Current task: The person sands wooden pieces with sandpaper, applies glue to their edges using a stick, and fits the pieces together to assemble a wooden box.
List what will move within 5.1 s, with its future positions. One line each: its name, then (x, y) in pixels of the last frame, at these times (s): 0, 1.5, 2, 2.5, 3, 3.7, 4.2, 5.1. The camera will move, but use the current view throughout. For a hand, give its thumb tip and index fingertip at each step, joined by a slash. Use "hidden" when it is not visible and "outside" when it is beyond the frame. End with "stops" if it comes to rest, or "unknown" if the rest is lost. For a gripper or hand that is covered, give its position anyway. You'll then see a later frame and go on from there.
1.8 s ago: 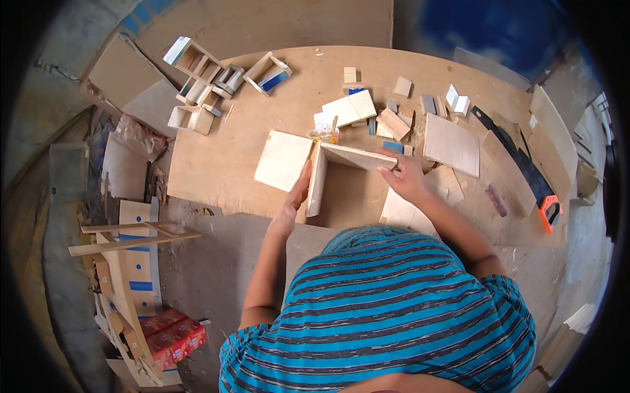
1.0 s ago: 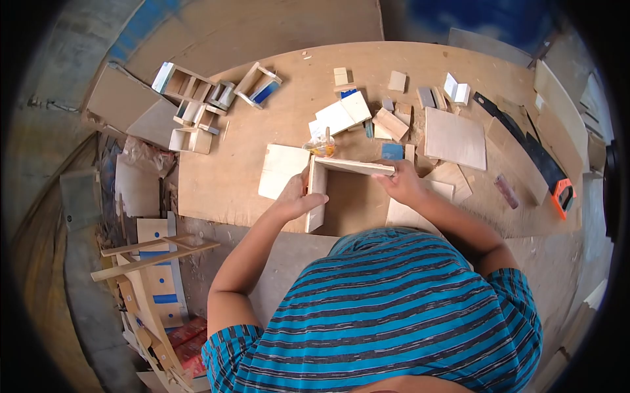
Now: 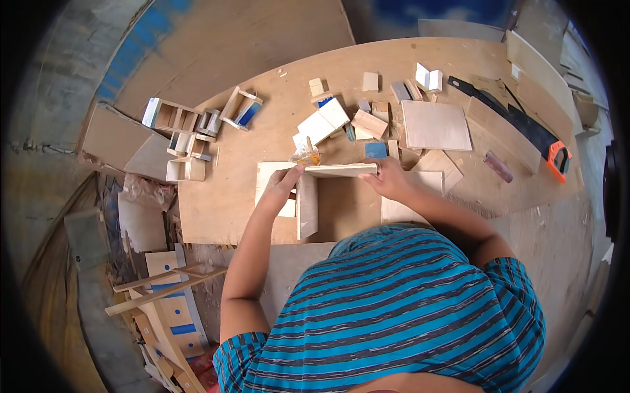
square plywood panel: (409, 201) (462, 186) (474, 164) (441, 164) (427, 169) (425, 181) (408, 206) (349, 215)
left hand: (301, 163)/(303, 176) (350, 257)/(359, 249) (404, 238)/(406, 241) (450, 209)/(449, 197) (417, 207)/(420, 197) (414, 208)/(416, 199) (385, 234)/(377, 221) (319, 248)/(297, 235)
right hand: (361, 177)/(365, 165) (477, 182)/(472, 174) (496, 164)/(488, 150) (473, 178)/(458, 159) (462, 199)/(453, 185) (476, 210)/(471, 181) (444, 214)/(447, 211) (376, 236)/(374, 224)

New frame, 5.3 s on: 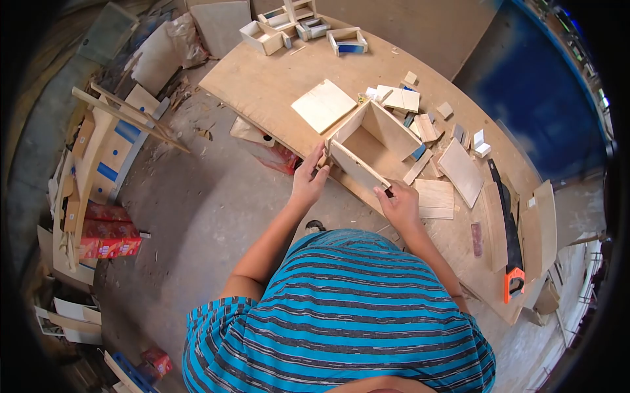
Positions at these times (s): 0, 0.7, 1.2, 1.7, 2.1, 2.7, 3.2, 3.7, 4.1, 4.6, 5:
square plywood panel: (357, 169) (356, 167) (356, 169) (365, 196) (326, 170) (325, 191) (358, 195) (386, 195) (392, 188) stops
yellow glue cup: (367, 96) (367, 96) (367, 96) (367, 96) (367, 96) (371, 98) (379, 97) (470, 177) (445, 223) (453, 220) (463, 219)
thin glue stick: hidden hidden hidden hidden hidden hidden (405, 93) (494, 178) (480, 223) (505, 229) (509, 230)
left hand: (325, 169)/(321, 143) (325, 170)/(321, 142) (321, 173)/(316, 147) (328, 206)/(334, 188) (316, 182)/(309, 166) (318, 199)/(316, 193) (349, 188)/(349, 185) (374, 196)/(357, 187) (437, 253)/(454, 209) (453, 236)/(456, 210) (457, 220)/(464, 205)
right hand: (378, 190)/(383, 182) (375, 189)/(380, 179) (371, 198)/(380, 177) (394, 214)/(392, 200) (409, 186)/(408, 170) (377, 111)/(378, 97) (389, 106)/(390, 98) (476, 189)/(478, 179) (456, 232)/(455, 216) (481, 238)/(486, 229) (486, 232)/(491, 230)

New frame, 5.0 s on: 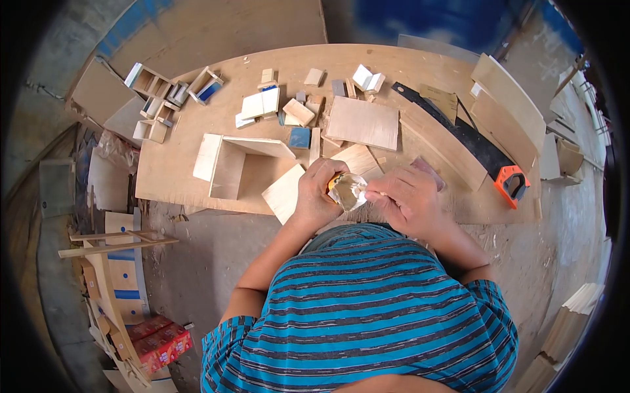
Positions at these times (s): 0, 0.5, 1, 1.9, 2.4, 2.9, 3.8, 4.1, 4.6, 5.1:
square plywood panel: (283, 194) (283, 194) (283, 194) (283, 194) (295, 204) (280, 194) (279, 191) (274, 179) (286, 212) (289, 230)
yellow glue cup: (346, 191) (352, 185) (367, 182) (404, 175) stops
thin glue stick: (366, 192) (374, 181) (388, 177) (424, 157) (357, 167) (313, 180) (335, 182) (349, 170) (348, 158) (317, 164)
left hand: (354, 190)/(345, 173) (367, 191)/(351, 171) (382, 194)/(368, 172) (337, 202)/(324, 180) (298, 224)/(281, 213) (269, 223)/(265, 207) (256, 215)/(271, 205) (271, 213)/(272, 197) (271, 216)/(272, 215) (276, 236)/(282, 234)
right hand: (370, 196)/(374, 189) (394, 183)/(394, 178) (401, 159)/(396, 163) (445, 144)/(439, 146) (390, 148)/(381, 150) (348, 179)/(337, 171) (359, 202)/(346, 185) (371, 194)/(359, 177) (367, 180)/(356, 165) (338, 184)/(325, 174)

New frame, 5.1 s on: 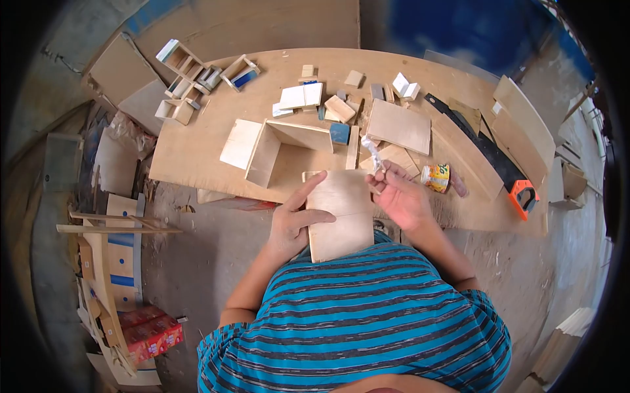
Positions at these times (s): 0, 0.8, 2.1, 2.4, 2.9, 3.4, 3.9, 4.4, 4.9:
square plywood panel: (340, 215) (327, 196) (318, 207) (320, 174) (316, 169) (334, 191) (367, 186) (389, 190) (384, 190)
thin glue stick: (373, 153) (370, 188) (358, 160) (360, 157) (362, 158) (473, 175) (456, 181) stops
reddish sandpaper piece: (458, 184) (458, 184) (458, 184) (458, 184) (458, 184) (458, 184) (458, 184) (462, 162) (460, 149)
left hand: (325, 220)/(334, 217) (315, 172)/(315, 175) (292, 219)/(300, 194) (300, 197)/(299, 182) (299, 194)/(296, 175) (319, 208)/(320, 198) (349, 201)/(350, 192) (368, 201)/(369, 193) (361, 205)/(362, 194)
right hand: (391, 173)/(379, 164) (385, 186)/(373, 181) (388, 175)/(374, 168) (394, 176)/(381, 161) (394, 173)/(381, 163) (491, 180)/(485, 181) (469, 183)/(465, 185) (468, 173)/(469, 171) (462, 156)/(465, 149)

